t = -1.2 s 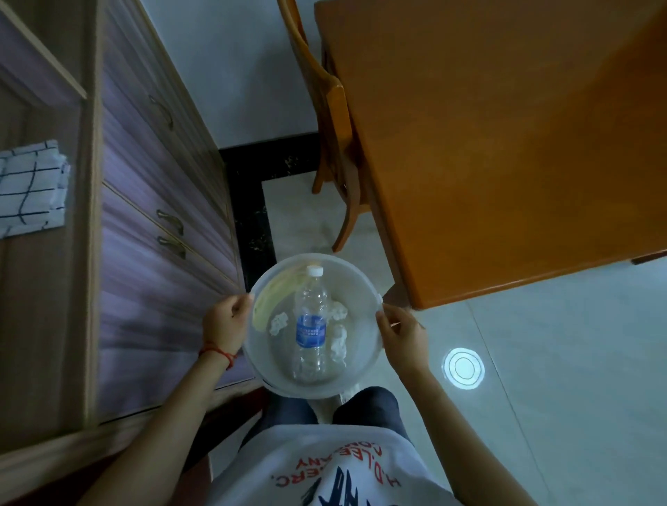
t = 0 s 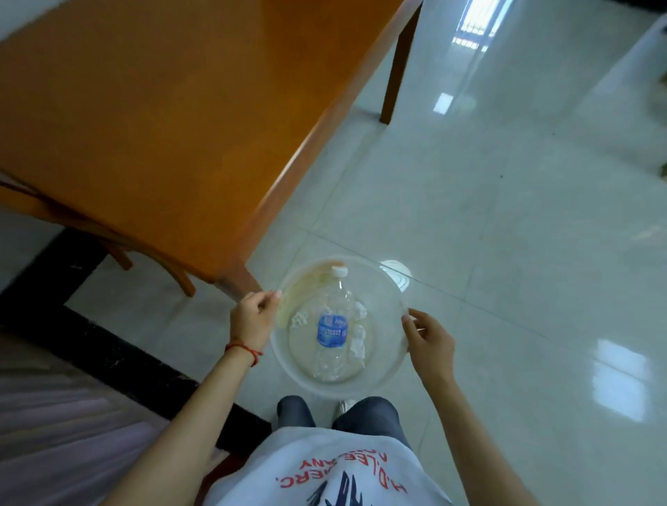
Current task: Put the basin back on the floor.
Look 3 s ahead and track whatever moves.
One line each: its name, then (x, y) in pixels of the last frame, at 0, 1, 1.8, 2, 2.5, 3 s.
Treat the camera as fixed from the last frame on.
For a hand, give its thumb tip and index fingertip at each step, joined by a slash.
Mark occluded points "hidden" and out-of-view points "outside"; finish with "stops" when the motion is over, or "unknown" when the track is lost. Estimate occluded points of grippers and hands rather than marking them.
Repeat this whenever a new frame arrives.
translucent plastic basin with bottle and scraps: (338, 327) (434, 143) (483, 42) (475, 34) (460, 40) (434, 88)
left hand: (278, 290)/(276, 298) (397, 109)/(390, 116) (449, 21)/(444, 29) (445, 14)/(440, 23) (435, 24)/(429, 31) (412, 77)/(409, 81)
right hand: (405, 316)/(403, 311) (491, 145)/(489, 146) (528, 36)/(524, 39) (517, 28)/(513, 33) (493, 39)/(490, 42) (460, 88)/(457, 90)

